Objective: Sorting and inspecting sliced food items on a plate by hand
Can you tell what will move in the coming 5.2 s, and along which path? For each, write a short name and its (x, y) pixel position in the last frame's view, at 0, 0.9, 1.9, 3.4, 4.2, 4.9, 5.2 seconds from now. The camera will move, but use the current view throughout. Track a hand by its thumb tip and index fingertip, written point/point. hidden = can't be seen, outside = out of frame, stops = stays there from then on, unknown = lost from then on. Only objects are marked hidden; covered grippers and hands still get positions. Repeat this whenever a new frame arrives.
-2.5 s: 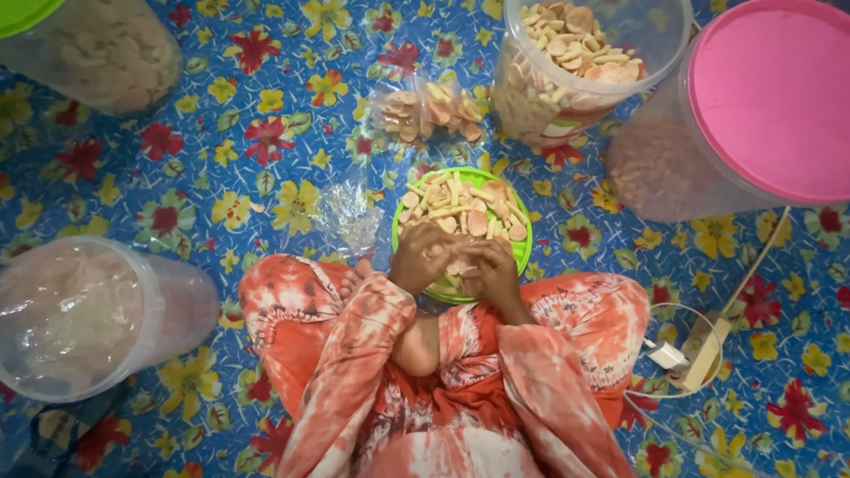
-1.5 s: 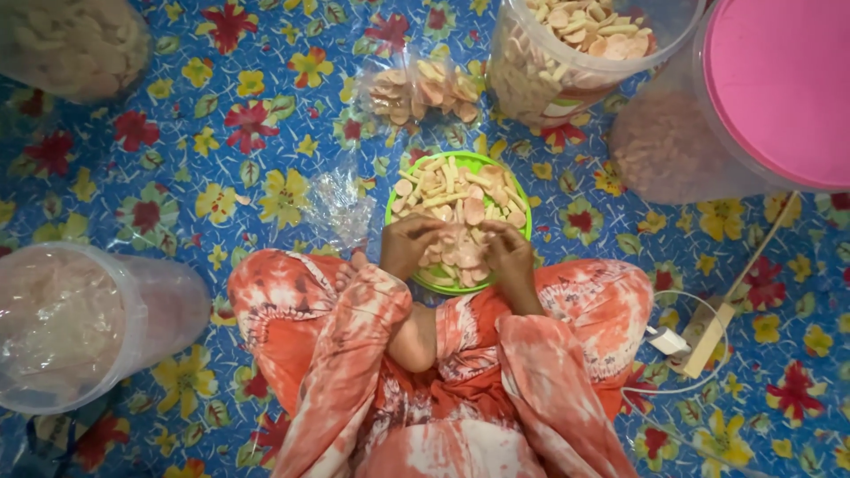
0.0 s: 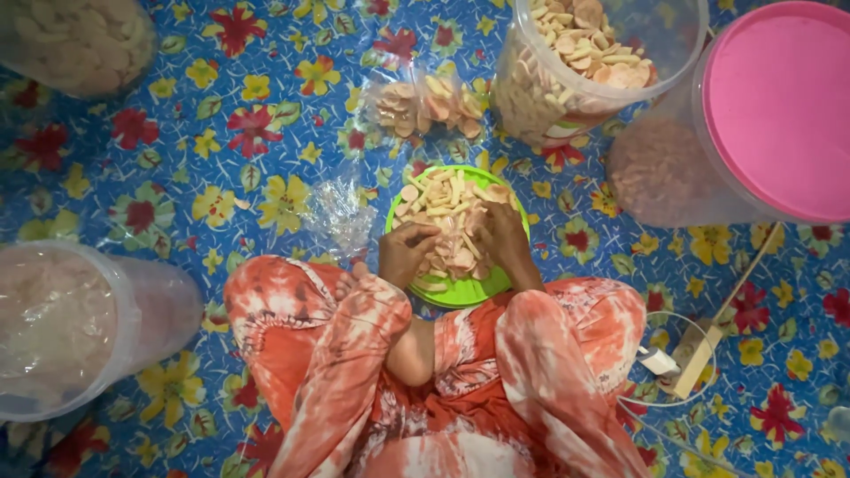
small clear plastic snack bag: (452, 250) (457, 255) (451, 253) (446, 269) (443, 267) (442, 268) (449, 271)
left hand: (439, 239)/(437, 228) (445, 251)/(446, 240) (452, 262)/(449, 219) (440, 248)/(442, 248) (443, 244)/(442, 242) (441, 238)/(443, 236) (450, 250)/(451, 245)
right hand: (477, 229)/(479, 202) (479, 251)/(489, 240) (461, 257)/(468, 232) (453, 270)/(459, 254) (458, 259)/(459, 252) (454, 263)/(457, 259) (459, 262)/(470, 241)

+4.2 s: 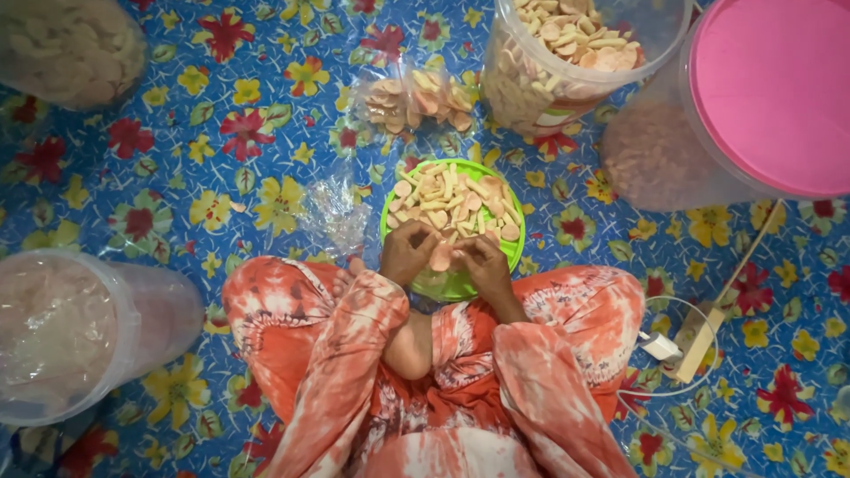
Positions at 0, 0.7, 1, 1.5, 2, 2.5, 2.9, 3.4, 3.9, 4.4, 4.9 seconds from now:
small clear plastic snack bag: (440, 260) (438, 261) (445, 263) (447, 259) (442, 236) (434, 109) (423, 96) stops
left hand: (437, 237)/(436, 235) (435, 230)/(436, 229) (444, 242)/(445, 237) (441, 243)/(440, 241) (436, 216)/(435, 211) (446, 112)/(432, 95) (331, 175)/(331, 166) (357, 235)/(344, 217) (336, 216)/(337, 216) (337, 205)/(298, 179) (316, 176)/(309, 176)
right hand: (453, 251)/(453, 244) (449, 255)/(452, 251) (454, 254)/(464, 233) (468, 243)/(467, 230) (486, 232)/(494, 215) (478, 234)/(483, 219) (475, 234)/(475, 224) (472, 235)/(470, 227) stops

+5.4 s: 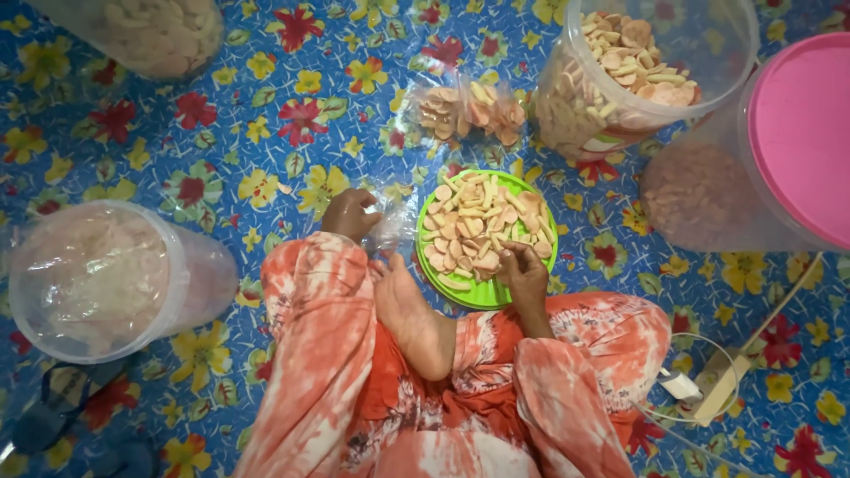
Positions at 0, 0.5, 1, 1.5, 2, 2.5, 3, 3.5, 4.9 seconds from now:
small clear plastic snack bag: hidden hidden (389, 211) (412, 207) (485, 258) (487, 251) (369, 197) (479, 257) (487, 256)
left hand: (379, 218)/(374, 203) (391, 231)/(387, 212) (400, 222)/(408, 203) (406, 197)/(408, 197) (484, 257)/(485, 250) (478, 255)/(477, 250) (365, 197)/(365, 200) (470, 257)/(475, 249) (483, 261)/(483, 252)
right hand: (506, 252)/(504, 242) (505, 251)/(504, 243) (505, 251)/(503, 243) (501, 252)/(500, 243) (495, 261)/(499, 248) (497, 257)/(497, 250) (511, 254)/(509, 242) (492, 259)/(492, 253) (500, 261)/(496, 257)

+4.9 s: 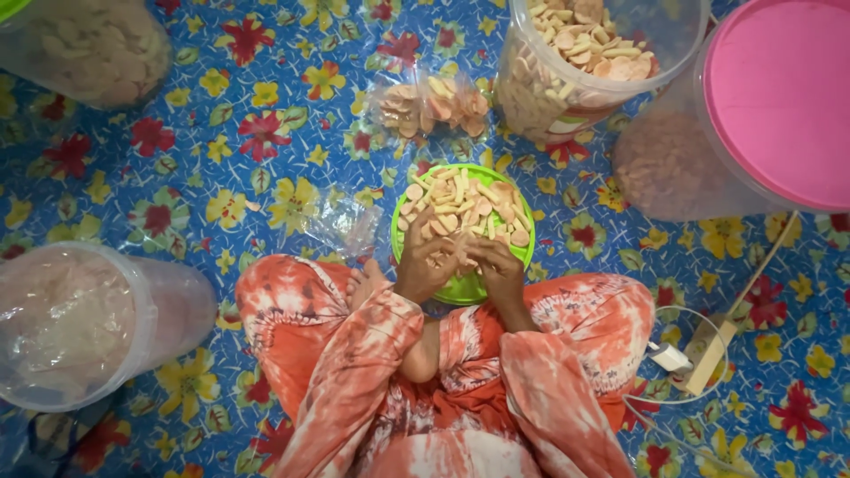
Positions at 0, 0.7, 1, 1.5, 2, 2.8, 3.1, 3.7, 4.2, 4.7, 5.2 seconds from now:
small clear plastic snack bag: (460, 250) (457, 250) (461, 249) (462, 254) (442, 241) (458, 257) stops
left hand: (456, 254)/(454, 246) (443, 246)/(427, 212) (455, 248)/(440, 214) (461, 253)/(460, 238) (431, 233)/(425, 220) (448, 248)/(443, 234) (451, 253)/(449, 238) (454, 259)/(456, 238) (456, 256)/(457, 237) (448, 247)/(448, 231) (449, 249)/(449, 232)
right hand: (473, 253)/(468, 250) (479, 256)/(476, 256) (481, 253)/(475, 250) (475, 254)/(469, 243) (480, 226)/(480, 205) (486, 248)/(493, 242) (478, 250)/(485, 243) (472, 253)/(474, 247) (466, 256)/(469, 237) (482, 216)/(477, 199) (481, 231)/(485, 224)

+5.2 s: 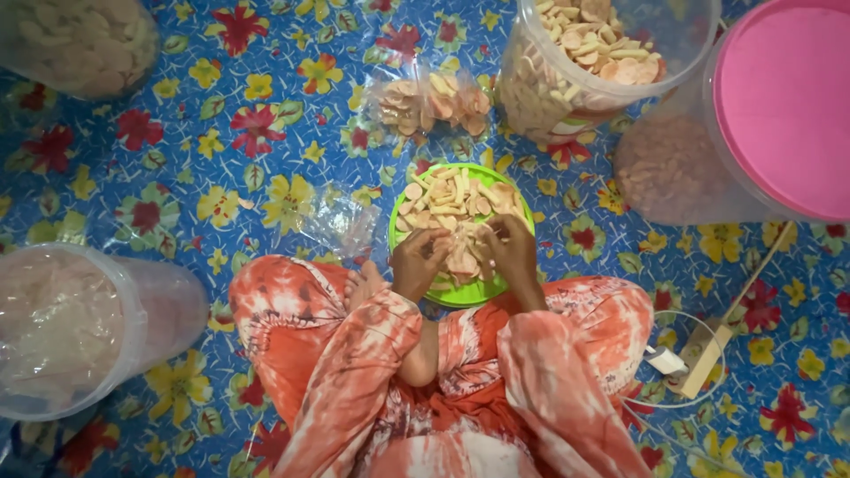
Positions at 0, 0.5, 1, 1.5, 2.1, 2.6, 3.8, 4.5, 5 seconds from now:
right hand: (481, 231)/(486, 223) (475, 250)/(480, 242) (472, 250)/(475, 242) (475, 248)/(476, 234) (460, 258)/(463, 244) (463, 259)/(464, 245) (472, 253)/(472, 244) (474, 245)/(479, 240) (468, 254)/(471, 244)

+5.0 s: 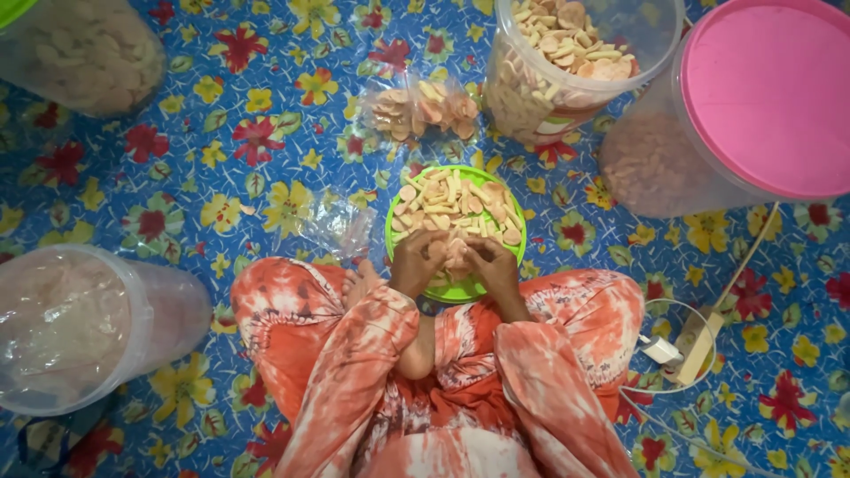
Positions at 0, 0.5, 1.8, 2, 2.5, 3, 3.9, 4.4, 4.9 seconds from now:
small clear plastic snack bag: (454, 255) (453, 252) (448, 264) (449, 263) (455, 261) (457, 119) (450, 108) stops
bunch of empty clear plastic bags: (336, 226) (336, 226) (336, 226) (336, 226) (336, 226) (336, 226) (355, 230) (355, 221) (358, 222)
left hand: (449, 252)/(450, 234) (452, 256)/(451, 229) (451, 244)/(447, 240) (448, 242)/(443, 242) (447, 245)/(444, 241) (451, 138)/(442, 132) (352, 220)/(345, 212) (353, 225)/(349, 213) (355, 236)/(353, 211)
right hand: (464, 249)/(467, 239) (461, 251)/(468, 232) (454, 254)/(455, 252) (458, 256)/(459, 254) (471, 243)/(469, 243) (483, 236)/(483, 226) (476, 238)/(475, 231) stops

